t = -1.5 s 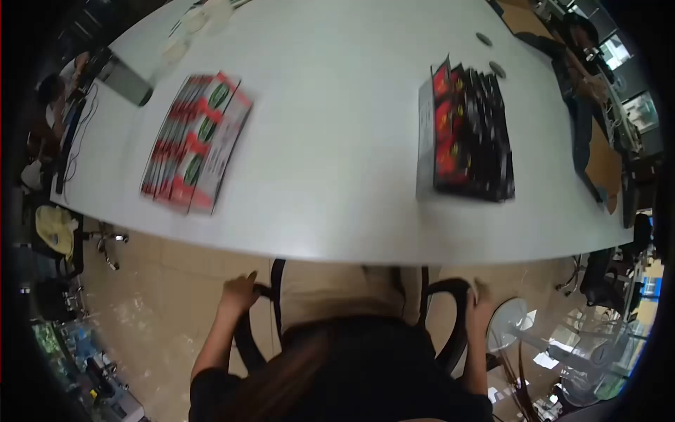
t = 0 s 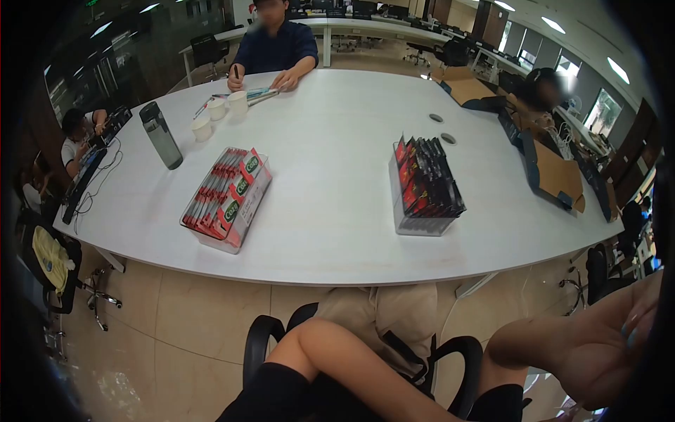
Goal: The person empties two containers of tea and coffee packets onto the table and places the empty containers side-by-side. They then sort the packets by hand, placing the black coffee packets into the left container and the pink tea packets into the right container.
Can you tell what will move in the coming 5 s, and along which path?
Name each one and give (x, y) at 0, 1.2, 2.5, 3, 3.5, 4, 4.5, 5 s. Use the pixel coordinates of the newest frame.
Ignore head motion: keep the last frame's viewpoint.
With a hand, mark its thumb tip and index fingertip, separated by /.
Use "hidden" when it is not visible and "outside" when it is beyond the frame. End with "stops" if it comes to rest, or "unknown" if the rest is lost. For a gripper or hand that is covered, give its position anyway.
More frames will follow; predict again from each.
clear plastic container: (424, 193) (425, 187) (411, 167) (448, 154) (478, 147) (498, 154) (509, 191) (496, 199)
bunch of black and red coffee packets: (428, 179) (430, 175) (338, 195) (354, 194) (362, 195) stops

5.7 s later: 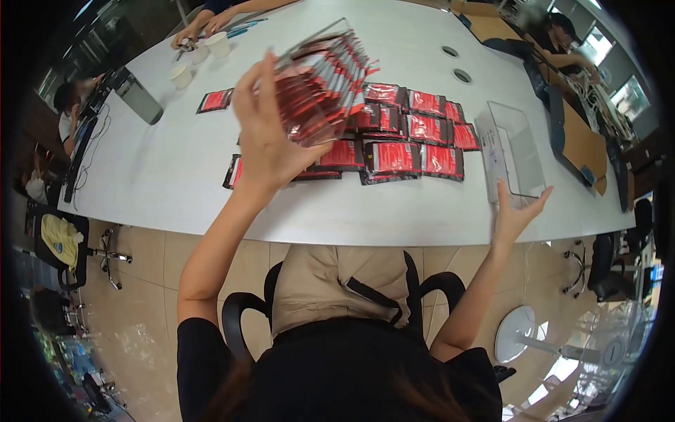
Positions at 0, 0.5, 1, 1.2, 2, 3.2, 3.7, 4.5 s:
clear plastic container: (311, 84) (355, 86) (330, 87) (312, 85) (221, 91) (173, 163) stops
bunch of black and red coffee packets: (374, 135) (374, 135) (374, 135) (374, 135) (374, 135) (374, 135) (374, 135) (329, 167)
bunch of pink tea packets: (322, 84) (373, 104) (399, 122) (393, 122) (355, 119) (355, 119) (355, 119) (345, 117)
left hand: (327, 132)/(272, 53) (353, 133)/(386, 84) (318, 131)/(358, 92) (294, 129)/(337, 93) (201, 139)/(224, 106) (183, 190)/(126, 196) (228, 95)/(229, 79) (250, 152)/(249, 126)

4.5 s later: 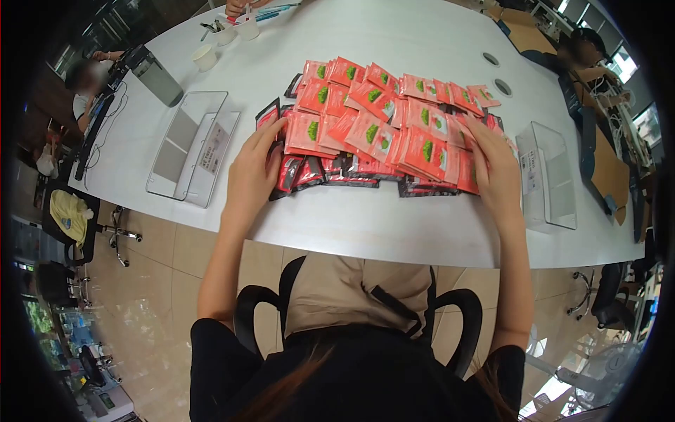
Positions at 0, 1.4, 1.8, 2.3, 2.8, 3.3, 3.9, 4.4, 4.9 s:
bunch of black and red coffee packets: (364, 172) (324, 147) (334, 137) (333, 144) (338, 151) (337, 152) (342, 153) (334, 140) (338, 145)
bunch of pink tea packets: (385, 119) (372, 108) (363, 108) (364, 103) (362, 108) (359, 108) (356, 106) (355, 102) (369, 104)
left hand: (280, 150)/(281, 121) (287, 176)/(273, 140) (273, 171)/(271, 141) (270, 171)/(267, 139) (284, 181)/(280, 143) (278, 174)/(268, 139) (283, 172)/(267, 139) (284, 173)/(269, 136) (294, 185)/(273, 138)
right hand: (475, 146)/(471, 121) (364, 142)/(343, 109) (396, 93)/(386, 60) (391, 60)/(390, 45) (355, 99)/(341, 60) (339, 121)/(291, 76) (309, 86)/(291, 78) (345, 81)/(322, 71) (407, 113)/(411, 65)

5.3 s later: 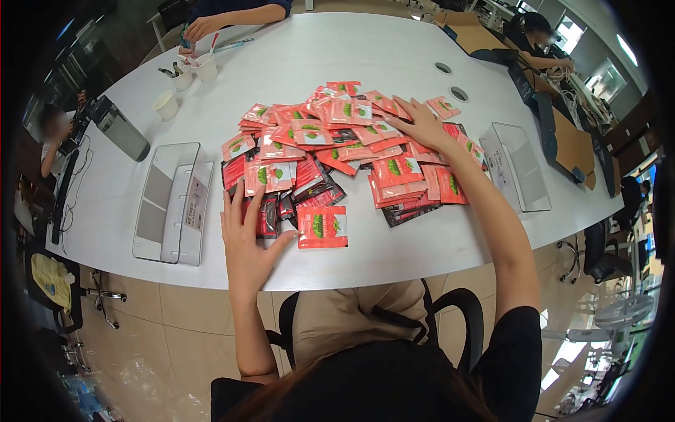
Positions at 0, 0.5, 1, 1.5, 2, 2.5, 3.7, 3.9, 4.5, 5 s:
bunch of black and red coffee packets: (319, 181) (320, 182) (321, 184) (320, 184) (325, 184) (328, 190) (365, 173) (363, 173) (353, 176) (353, 176)
bunch of pink tea packets: (343, 133) (329, 127) (320, 127) (319, 129) (323, 128) (330, 131) (328, 118) (329, 117) stops
left hand: (296, 234)/(263, 186) (299, 237)/(272, 189) (298, 237)/(272, 190) (299, 235)/(271, 191) (309, 250)/(283, 194) (291, 227)/(262, 187) (349, 202)/(315, 142) (354, 200)/(320, 140) (352, 252)/(324, 213) (332, 257)/(332, 252)
right hand: (385, 124)/(396, 98) (353, 148)/(376, 96) (387, 167)/(386, 130) (400, 128)/(397, 116) (355, 142)/(363, 106) (432, 150)/(452, 132) (395, 86)/(392, 84) (403, 89)/(400, 81) (404, 211)/(430, 174) (417, 203)/(443, 171)

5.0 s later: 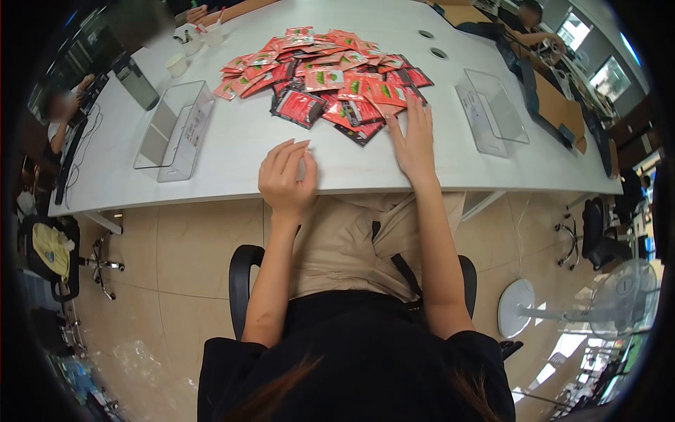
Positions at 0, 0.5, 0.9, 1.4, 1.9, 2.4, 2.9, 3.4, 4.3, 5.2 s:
left hand: (305, 154)/(305, 148) (301, 150)/(304, 149) (301, 153)/(306, 151) (301, 153)/(306, 151) (297, 151)/(300, 150) (357, 212)/(357, 210) (360, 182)/(345, 180) (360, 193)/(342, 199) (374, 217)/(372, 214) (330, 155)/(323, 138)
right hand: (386, 118)/(410, 94) (398, 134)/(410, 120) (413, 143)/(415, 158) (415, 144)/(415, 161) (415, 146)/(417, 166) (416, 143)/(417, 163) (421, 143)/(418, 165) (419, 142)/(415, 161) (418, 139)/(415, 160) (355, 166)/(357, 163)

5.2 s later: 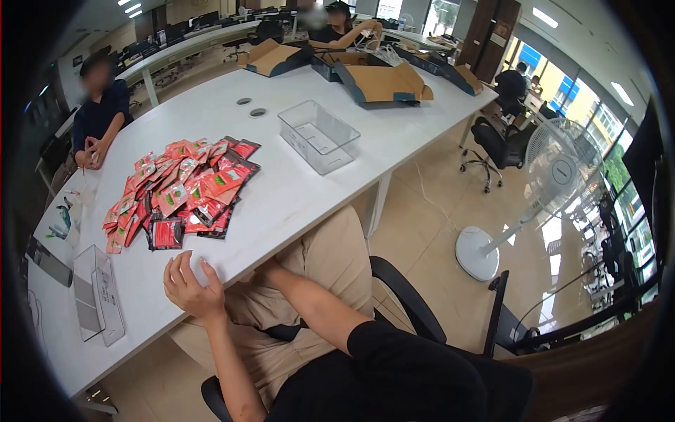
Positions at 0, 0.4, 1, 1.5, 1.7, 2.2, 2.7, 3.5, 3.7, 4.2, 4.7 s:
left hand: (198, 262)/(186, 252) (201, 263)/(183, 251) (203, 259)/(176, 249) (208, 253)/(169, 247) (210, 253)/(168, 247) (219, 258)/(172, 249) (195, 259)/(162, 243) (187, 262)/(157, 242) (190, 265)/(160, 242) (217, 239)/(198, 213) (277, 238)/(263, 199)
right hand: (242, 253)/(243, 249) (214, 283)/(215, 279) (213, 322)/(212, 318) (220, 350)/(217, 346) (223, 355)/(219, 352) (229, 366)/(225, 364) (179, 351)/(169, 346) (192, 297)/(179, 287) (194, 297)/(179, 285) (249, 211)/(247, 189) (254, 218)/(246, 182)

